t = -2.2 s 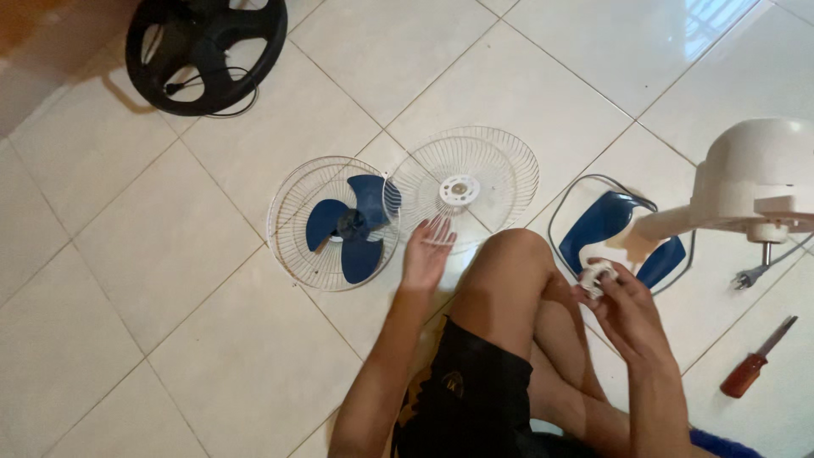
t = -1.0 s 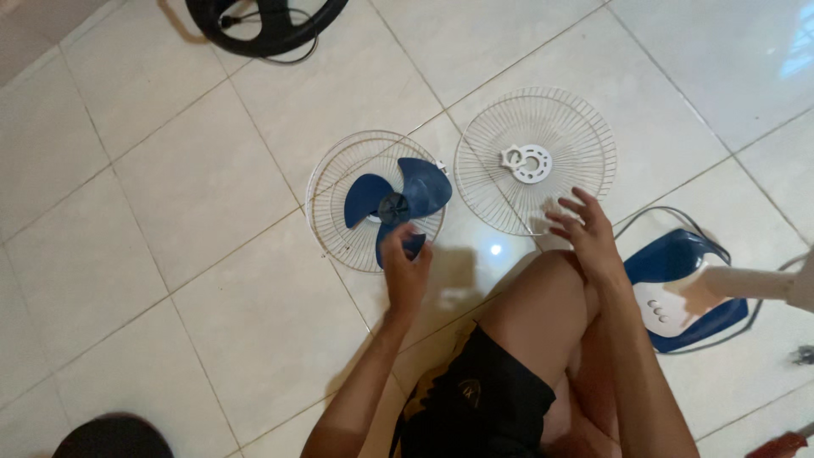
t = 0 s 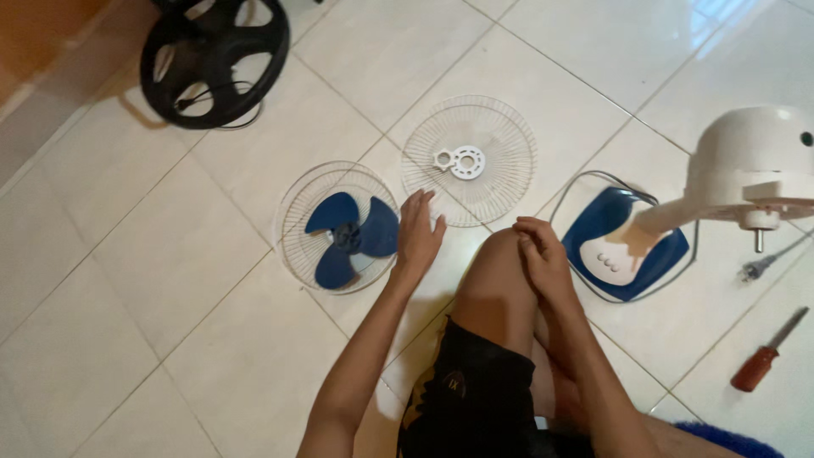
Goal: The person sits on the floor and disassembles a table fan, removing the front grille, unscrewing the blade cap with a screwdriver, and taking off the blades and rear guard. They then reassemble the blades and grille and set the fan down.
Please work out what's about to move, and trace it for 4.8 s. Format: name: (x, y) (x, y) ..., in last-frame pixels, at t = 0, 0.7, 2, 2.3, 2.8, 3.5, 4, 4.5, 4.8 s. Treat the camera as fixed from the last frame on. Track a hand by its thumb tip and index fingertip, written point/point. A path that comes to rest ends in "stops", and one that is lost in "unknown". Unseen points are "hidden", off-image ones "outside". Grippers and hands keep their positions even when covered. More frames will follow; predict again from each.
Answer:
white plastic lock nut: (444, 159) (478, 173) (662, 313) (702, 318) (687, 299) (792, 269) (766, 236) (715, 329) (685, 303)
left hand: (442, 217)/(431, 189) (482, 183)/(480, 166) (628, 280)/(626, 277) (646, 213)/(660, 201) (654, 186)/(781, 141) (669, 236)/(766, 164) (763, 168)/(766, 178) (525, 158)/(510, 132) (457, 200)/(436, 219)
right hand: (524, 238)/(519, 226) (534, 232)/(526, 220) (646, 325)/(670, 292) (661, 311)/(685, 285) (654, 297)/(677, 279) (728, 264)/(792, 245) (707, 243)/(770, 222) (683, 321)/(714, 314) (661, 304)/(687, 295)

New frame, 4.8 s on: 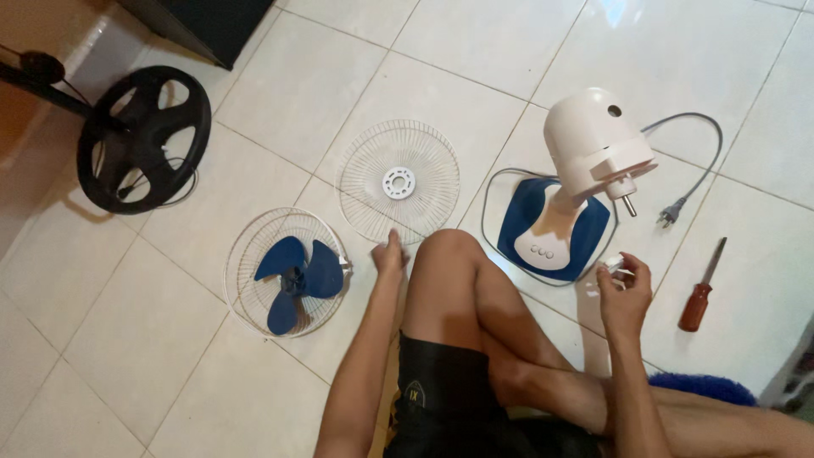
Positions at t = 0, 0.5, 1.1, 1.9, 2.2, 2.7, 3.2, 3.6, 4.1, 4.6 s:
white wire rear fan guard: (398, 183) (383, 126) (588, 209) (595, 176) (594, 173) (605, 166) stops
white plastic lock nut: (614, 263) (634, 271) (655, 275) (635, 270) (632, 230) (616, 181) (611, 177) (607, 177) (604, 177) (599, 176)
left hand: (393, 219)/(381, 241) (370, 179)/(346, 170) (497, 247)/(502, 225) (509, 213)/(516, 190) stops
right hand: (601, 269)/(621, 255) (621, 271)/(640, 261) (639, 276)/(659, 264) (617, 271)/(642, 258) (610, 239)/(652, 217) (591, 195)/(637, 169) (588, 191)/(630, 168) (624, 186)/(616, 187) (607, 207)/(640, 177) (598, 216)/(609, 190)

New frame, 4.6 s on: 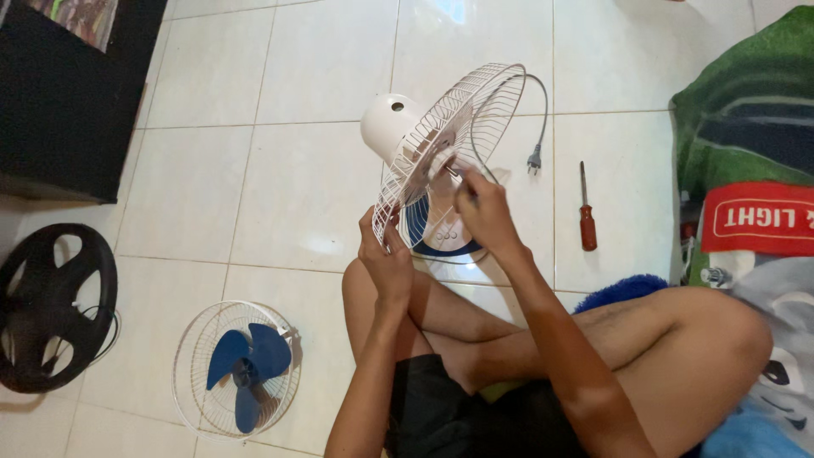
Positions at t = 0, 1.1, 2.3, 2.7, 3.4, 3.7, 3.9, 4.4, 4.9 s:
left hand: (388, 224)/(379, 204) (387, 223)/(381, 204) (433, 108)/(413, 74) (427, 111)/(413, 80) stops
right hand: (458, 192)/(455, 168) (481, 185)/(464, 168) (467, 200)/(456, 168) (456, 199)/(455, 167) (421, 187)/(449, 141) (425, 180)/(447, 149) (426, 174)/(448, 161) (435, 162)/(454, 160) (452, 148)/(434, 179)

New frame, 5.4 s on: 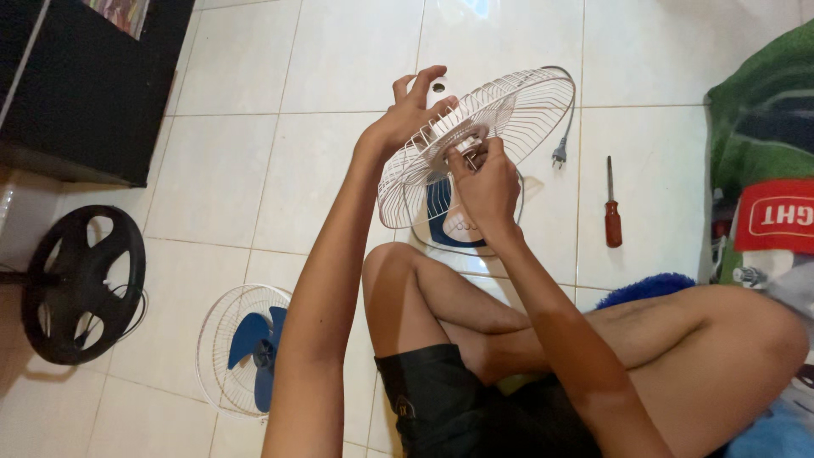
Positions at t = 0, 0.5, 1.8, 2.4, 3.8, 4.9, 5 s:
right hand: (450, 151)/(474, 154) (482, 132)/(462, 163) (453, 153)/(476, 154) (483, 135)/(458, 164) (479, 135)/(462, 166) (453, 153)/(477, 143) (454, 153)/(478, 145)

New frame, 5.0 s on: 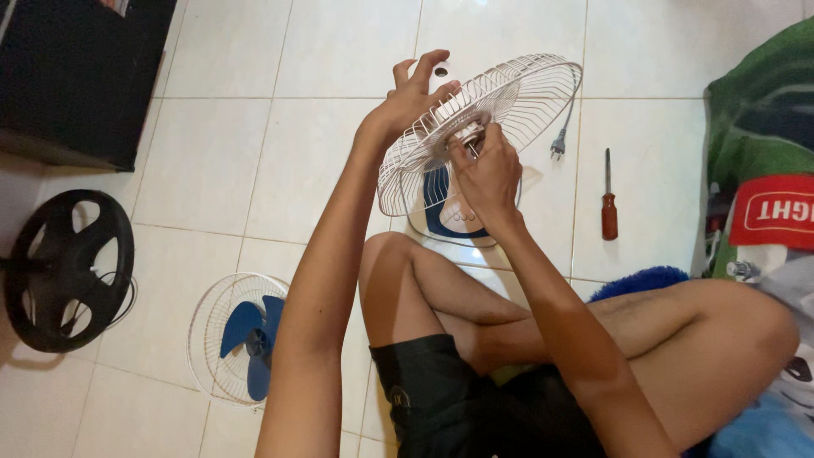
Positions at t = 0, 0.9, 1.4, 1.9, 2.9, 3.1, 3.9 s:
white wire rear fan guard: (471, 130) (482, 132) (482, 132) (482, 132) (482, 132) (482, 132) (529, 150)
blue three-blade fan propeller: (257, 342) (257, 342) (230, 357) (236, 329) (515, 260) (541, 222) (522, 171)
left hand: (460, 86)/(444, 54) (425, 78)/(417, 50) (286, 314)/(278, 308) (263, 352)/(256, 337) (481, 326)/(488, 285) (449, 265)/(437, 231) (421, 187)/(423, 138)
right hand: (453, 141)/(477, 134) (488, 125)/(446, 156) (511, 227)/(498, 235) (514, 230)/(504, 234) (519, 269)/(533, 238) (536, 253)/(562, 198) (498, 205)/(536, 171)

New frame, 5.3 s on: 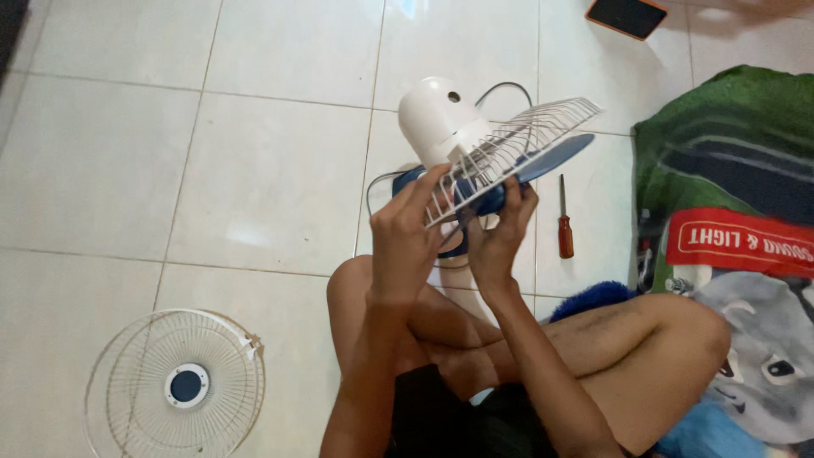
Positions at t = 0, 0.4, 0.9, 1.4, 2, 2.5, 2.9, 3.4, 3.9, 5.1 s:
white wire rear fan guard: (502, 159) (482, 151) (473, 146) stops
blue three-blade fan propeller: (493, 191) (484, 191) (478, 188) stops
front fan grille with blue badge: (182, 387) (182, 387) (182, 387) (182, 387) (182, 387) (175, 386) (204, 369) (361, 395) (554, 276) (530, 264)
left hand: (438, 216)/(447, 162) (425, 200)/(437, 160) (418, 177)/(432, 147) (410, 158)/(420, 137) (310, 293)/(282, 278) (250, 369)/(233, 362) (230, 386)/(214, 382) (215, 449)/(213, 430) (482, 292)/(472, 268) (477, 270)/(456, 238)
right hand: (470, 209)/(509, 172) (458, 217)/(516, 171) (465, 215)/(495, 175) (456, 211)/(491, 164) (503, 255)/(523, 226) (490, 257)/(501, 230) (482, 265)/(483, 245) (503, 321)/(452, 291) (620, 213)/(603, 220) (583, 224)/(578, 216)

